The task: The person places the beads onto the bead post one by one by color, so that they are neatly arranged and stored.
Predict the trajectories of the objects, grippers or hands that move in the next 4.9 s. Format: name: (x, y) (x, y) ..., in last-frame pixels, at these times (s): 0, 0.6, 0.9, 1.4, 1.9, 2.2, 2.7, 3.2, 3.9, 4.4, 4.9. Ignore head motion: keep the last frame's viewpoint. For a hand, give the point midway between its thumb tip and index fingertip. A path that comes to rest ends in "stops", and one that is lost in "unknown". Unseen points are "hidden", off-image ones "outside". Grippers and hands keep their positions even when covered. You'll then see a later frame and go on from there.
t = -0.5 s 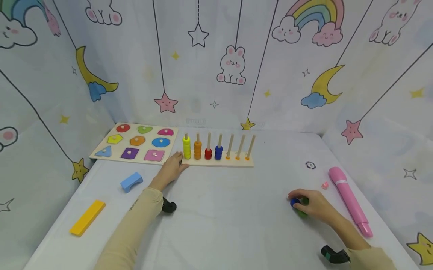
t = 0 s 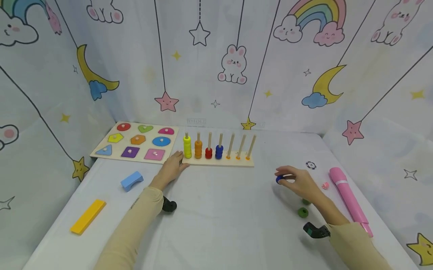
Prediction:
blue bead: (279, 179) (237, 139) (225, 132) (220, 144) stops
green bead: (306, 201) (306, 201) (306, 201) (306, 201) (306, 201) (306, 201) (307, 199) (303, 192) (251, 144) (237, 130) (229, 156)
right hand: (278, 177) (236, 136) (223, 128) (222, 127) (262, 144) (288, 165) (305, 191) (302, 189) (249, 143) (233, 128) (240, 128)

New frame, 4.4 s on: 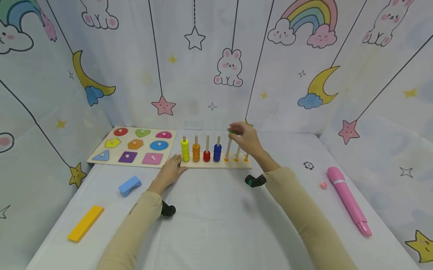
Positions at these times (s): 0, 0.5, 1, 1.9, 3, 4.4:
green bead: (233, 132) (226, 158) stops
green bead: hidden hidden hidden (300, 213) (254, 155) (227, 153)
right hand: (230, 131) (237, 130) (264, 155) (297, 209) (252, 154) (228, 131)

